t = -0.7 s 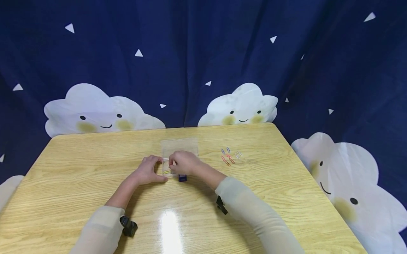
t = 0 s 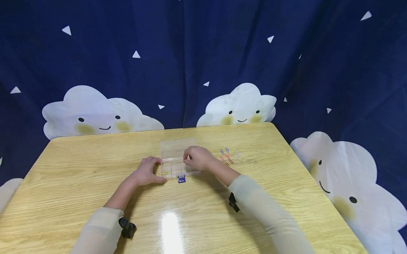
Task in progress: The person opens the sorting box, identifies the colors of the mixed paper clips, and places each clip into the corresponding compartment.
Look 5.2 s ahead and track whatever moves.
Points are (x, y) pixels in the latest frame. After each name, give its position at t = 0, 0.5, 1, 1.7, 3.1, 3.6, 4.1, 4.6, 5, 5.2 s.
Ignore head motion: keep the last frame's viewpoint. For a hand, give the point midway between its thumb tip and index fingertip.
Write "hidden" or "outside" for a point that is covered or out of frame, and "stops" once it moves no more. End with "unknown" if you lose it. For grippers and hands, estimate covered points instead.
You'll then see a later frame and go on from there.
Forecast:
right hand: (187, 161) (198, 157) (207, 156) (226, 153) (242, 154) (243, 155) (246, 155) (244, 154) (242, 155) (239, 155)

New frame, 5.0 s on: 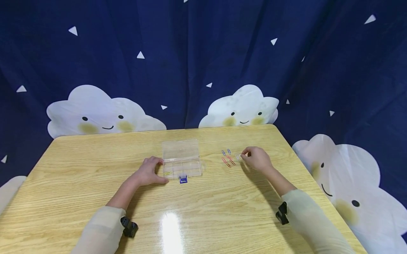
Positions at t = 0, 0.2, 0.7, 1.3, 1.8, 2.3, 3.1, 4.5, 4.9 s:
white paper clip: (239, 155) (237, 155) (233, 156) (226, 159) (214, 164) (204, 165) (190, 167) (176, 171) (176, 173)
right hand: (243, 156) (241, 157) (237, 158) (231, 161) (219, 165) (209, 164) (195, 167) (181, 170) (184, 167)

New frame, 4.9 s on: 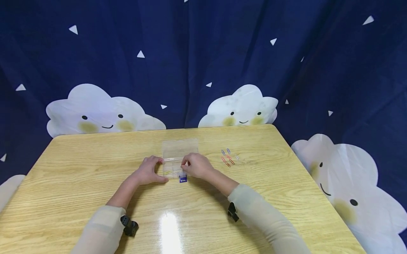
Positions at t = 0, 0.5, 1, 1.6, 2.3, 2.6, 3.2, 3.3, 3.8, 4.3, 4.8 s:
right hand: (184, 167) (197, 161) (210, 157) (227, 156) (240, 158) (240, 159) (241, 158) (241, 158) (241, 157) (239, 158) (235, 159)

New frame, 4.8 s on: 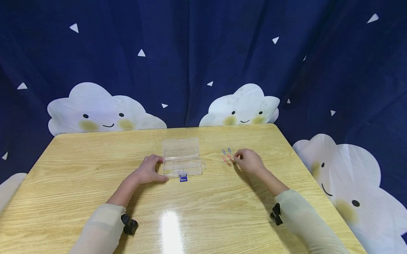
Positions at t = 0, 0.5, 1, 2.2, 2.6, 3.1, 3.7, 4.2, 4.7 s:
white paper clip: (232, 157) (227, 157) (220, 160) (201, 163) (194, 165) (186, 166) (181, 167) (179, 167) (177, 169)
right hand: (236, 159) (231, 159) (223, 161) (205, 165) (199, 167) (191, 168) (185, 168) (184, 167) (181, 168)

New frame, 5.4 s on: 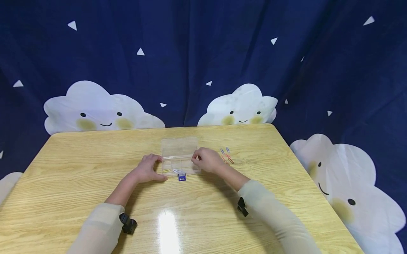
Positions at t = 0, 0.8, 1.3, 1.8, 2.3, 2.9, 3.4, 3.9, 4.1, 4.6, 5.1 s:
red paper clip: hidden hidden hidden (230, 161) (230, 161) (230, 160) (229, 158) (224, 157) (221, 157) (216, 159) (211, 160)
right hand: (195, 160) (215, 156) (225, 156) (232, 159) (233, 162) (233, 162) (232, 159) (227, 158) (225, 158) (219, 159) (215, 160)

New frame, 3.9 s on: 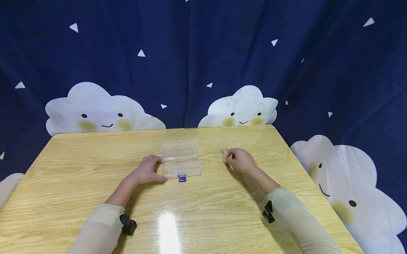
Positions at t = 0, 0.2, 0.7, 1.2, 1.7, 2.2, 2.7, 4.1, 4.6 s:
red paper clip: (225, 158) (222, 158) (216, 160) (211, 161) (208, 161) (203, 162) (195, 163) (185, 170) (186, 171)
right hand: (228, 159) (226, 159) (220, 160) (215, 161) (212, 161) (207, 162) (199, 163) (189, 167) (197, 163)

